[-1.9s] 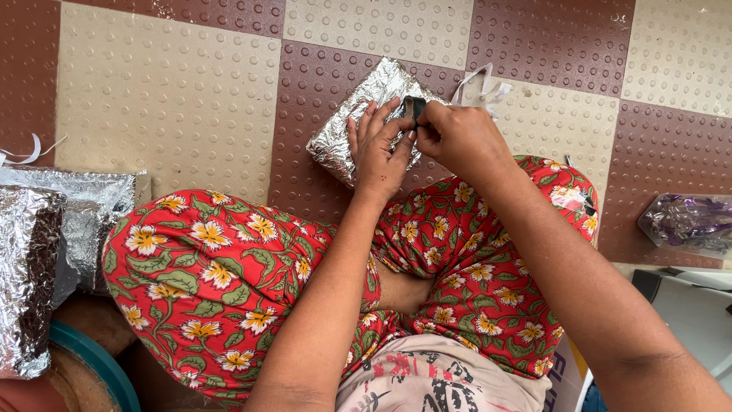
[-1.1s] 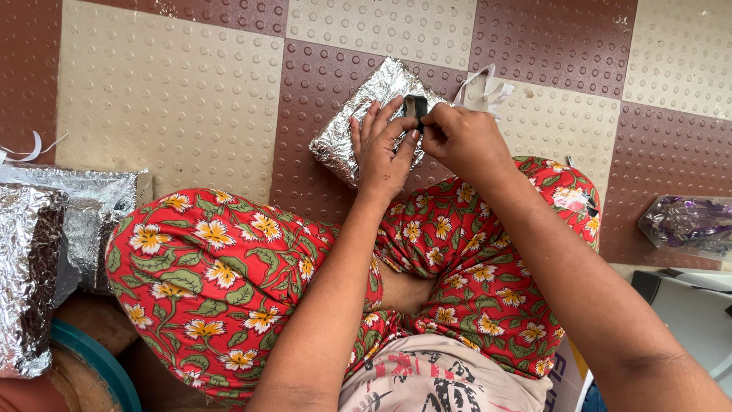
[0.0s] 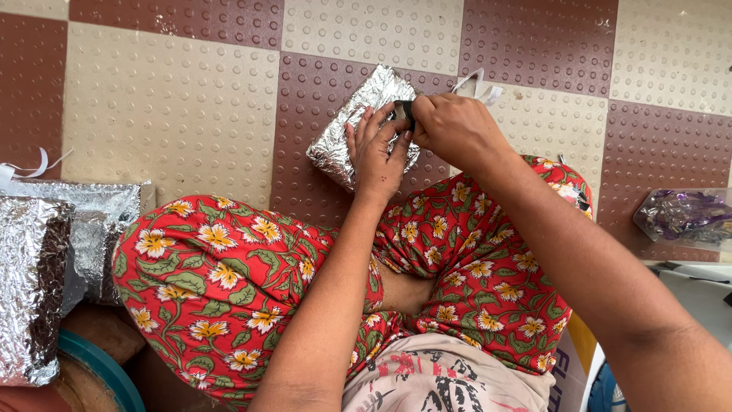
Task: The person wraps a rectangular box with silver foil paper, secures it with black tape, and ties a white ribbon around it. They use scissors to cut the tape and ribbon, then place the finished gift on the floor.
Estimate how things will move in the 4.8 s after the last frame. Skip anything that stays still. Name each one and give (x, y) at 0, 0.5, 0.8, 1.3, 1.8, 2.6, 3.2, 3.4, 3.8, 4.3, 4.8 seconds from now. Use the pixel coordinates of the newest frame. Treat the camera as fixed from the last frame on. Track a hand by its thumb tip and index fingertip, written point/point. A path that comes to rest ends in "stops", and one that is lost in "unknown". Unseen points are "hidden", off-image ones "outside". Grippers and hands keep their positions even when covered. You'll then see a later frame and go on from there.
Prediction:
black tape roll: (403, 113) (417, 112) (414, 116) (418, 116) (421, 116) (411, 114) (388, 104) (387, 106) (387, 117) stops
orange-handled scissors: hidden hidden hidden hidden hidden (597, 198) (597, 198) (577, 194) (556, 190) (572, 140) (450, 135)
wide strip of black tape: hidden hidden hidden hidden hidden (435, 152) (411, 144) (403, 148) (399, 159) (400, 154) (406, 154)
left hand: (412, 135)/(411, 128) (418, 136)/(412, 130) (423, 139)/(413, 133) (420, 138)/(414, 132) (423, 140)/(413, 139) (407, 131)/(399, 103) (427, 152)/(367, 99) (424, 157)/(369, 96) (424, 166)/(391, 110) (421, 164)/(371, 101) (423, 165)/(370, 103)
right hand: (419, 122)/(430, 116) (447, 85)/(446, 78) (439, 123)/(434, 113) (425, 150)/(419, 119) (441, 120)/(441, 113) (453, 176)/(450, 164) (453, 196)/(432, 163) (565, 178)/(558, 164) (557, 206)/(563, 198) (576, 153)/(569, 136) (456, 140)/(443, 147)

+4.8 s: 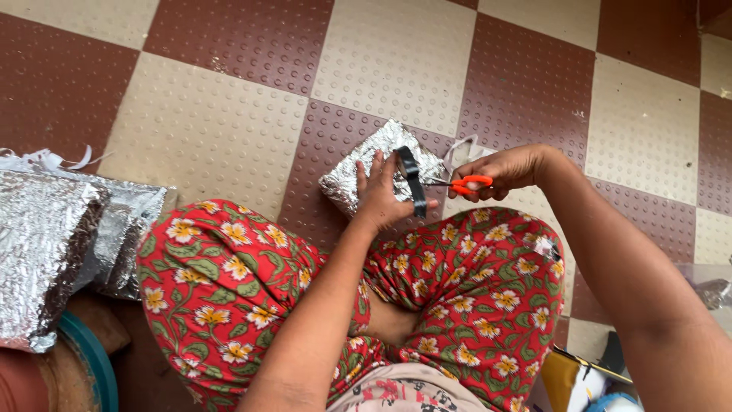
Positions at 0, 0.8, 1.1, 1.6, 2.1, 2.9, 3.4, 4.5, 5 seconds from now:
small foil-wrapped box: (377, 169) (377, 169) (377, 169) (377, 169) (377, 169) (377, 169) (376, 172) (392, 163) (389, 155)
black tape roll: (406, 161) (403, 157) (403, 157) (392, 151) (567, 241) (574, 250) stops
orange-handled scissors: (462, 184) (573, 207) (571, 227) (565, 268) stops
wide strip of black tape: (419, 199) (418, 202) (414, 204) (407, 205) (416, 207) (426, 195) (426, 162) (426, 160) (402, 155)
left hand: (433, 210)/(392, 152) (434, 209)/(388, 151) (431, 209)/(385, 148) (425, 209)/(379, 149) (433, 213)/(408, 148) (430, 197)/(388, 141) (399, 185)/(399, 152) (379, 199)/(393, 180) (382, 193)/(394, 172)
right hand: (466, 190)/(453, 197) (567, 215)/(583, 213) (552, 252)/(568, 246) (397, 161)/(392, 138) (566, 243)/(579, 238) (428, 188)/(428, 193) (420, 183)/(433, 153) (414, 185)/(432, 158) (404, 163)/(404, 156)

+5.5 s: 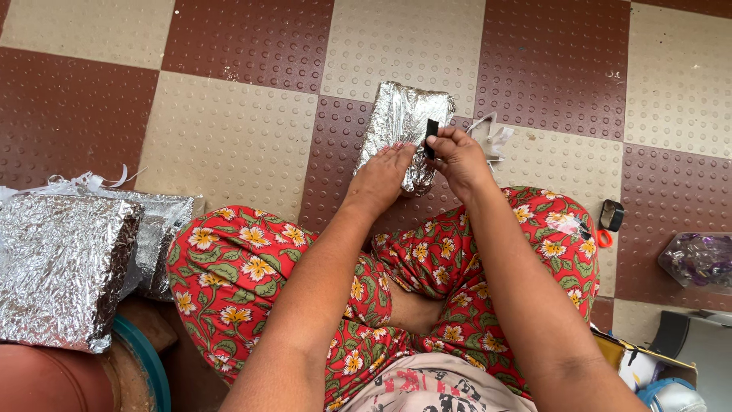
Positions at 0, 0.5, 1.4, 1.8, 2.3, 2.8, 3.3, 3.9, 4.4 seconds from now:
small foil-wrapped box: (406, 134) (394, 124) (387, 119) stops
wide strip of black tape: (431, 136) (443, 137) (427, 130) (395, 128) (393, 132) (394, 134) (396, 136) (403, 138) (407, 141)
left hand: (394, 169)/(409, 147) (414, 176)/(413, 142) (410, 170)/(399, 145) (401, 167)/(401, 146) (405, 167)/(401, 145) (409, 167)/(399, 149) (409, 171)/(399, 153) (410, 173)/(399, 136) (409, 174)/(398, 139)
right hand: (433, 137)/(436, 132) (443, 136)/(447, 134) (428, 127)/(428, 125) (398, 130)/(397, 127) (399, 134)/(407, 127) (398, 137)/(413, 131) (396, 139)/(412, 131) (408, 142)/(425, 138) (425, 155)/(439, 143)

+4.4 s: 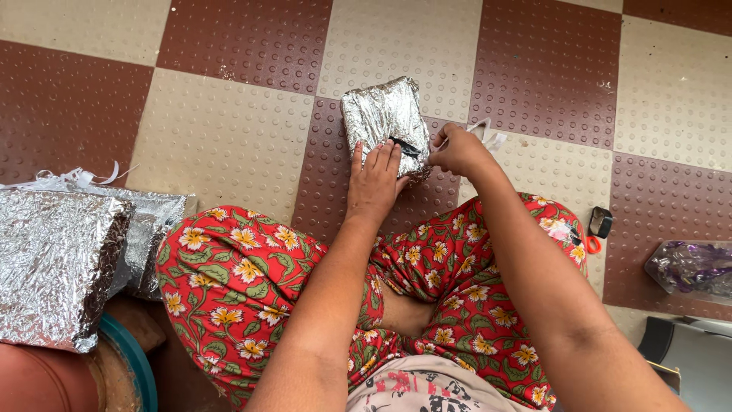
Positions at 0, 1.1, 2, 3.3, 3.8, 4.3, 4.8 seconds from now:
left hand: (407, 179)/(397, 144) (407, 180)/(397, 144) (406, 195)/(400, 143) (565, 231)/(571, 213) (566, 237)/(574, 222) (561, 238)/(569, 207) (559, 240)/(570, 203)
right hand: (423, 160)/(437, 148) (418, 154)/(431, 151) (414, 167)/(422, 159) (580, 252)/(581, 246) (585, 247)/(593, 244) (587, 243)/(590, 234) (572, 237)/(569, 242)

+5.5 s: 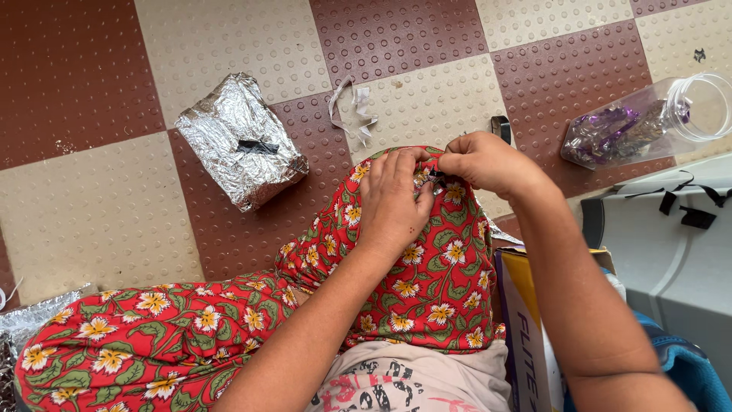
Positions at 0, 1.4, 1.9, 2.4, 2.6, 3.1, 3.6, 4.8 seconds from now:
small foil-wrapped box: (241, 142) (241, 142) (238, 135) (237, 134) (232, 135) (230, 137) (225, 140) (229, 136)
thin scrap of black tape: (437, 175) (192, 183) (201, 157) (216, 156) hidden hidden hidden (226, 147)
left hand: (427, 188)/(420, 155) (218, 179)/(224, 182) (224, 138)/(215, 119) (226, 147)/(224, 119) (236, 156)/(223, 120) (244, 167)/(225, 121) (244, 169)/(225, 122) (224, 148)/(224, 119)
right hand: (440, 163)/(440, 171) (236, 170)/(249, 163) (242, 149)/(250, 146) (251, 149)/(258, 141) (253, 147)/(259, 139) (251, 149)/(255, 141) (252, 153)/(261, 125) (300, 247)/(283, 238)

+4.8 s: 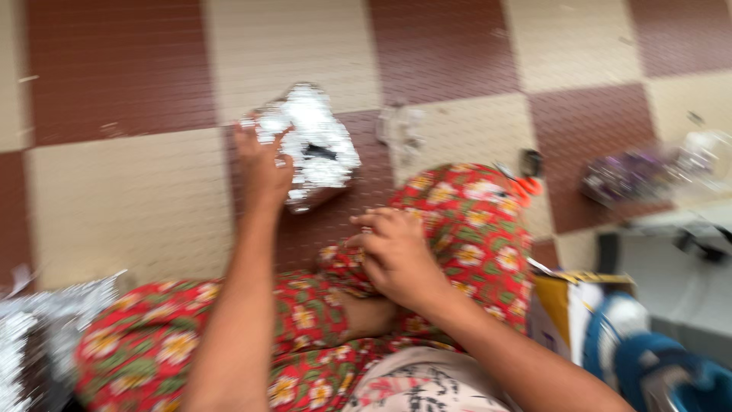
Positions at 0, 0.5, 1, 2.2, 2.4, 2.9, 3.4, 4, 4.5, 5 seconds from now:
small foil-wrapped box: (307, 147) (329, 139) (329, 139) (329, 139) (329, 139) (329, 139) (329, 139) (329, 139) (293, 148) (275, 119)
left hand: (289, 157)/(294, 130) (489, 195)/(490, 178) (479, 198)/(485, 191) (478, 198)/(485, 190) (480, 196)/(484, 182) (484, 204)/(489, 194) (478, 199)/(483, 185) (474, 195)/(471, 175) (249, 160)/(242, 162) (209, 153)/(238, 136)
right hand: (371, 257)/(357, 247) (504, 201)/(509, 202) (499, 199)/(507, 197) (494, 207)/(501, 200) (494, 201)/(499, 199) (495, 209)/(503, 202) (492, 201)/(491, 202) (529, 188)/(521, 190) (328, 128)/(343, 118) (374, 80)/(346, 102)

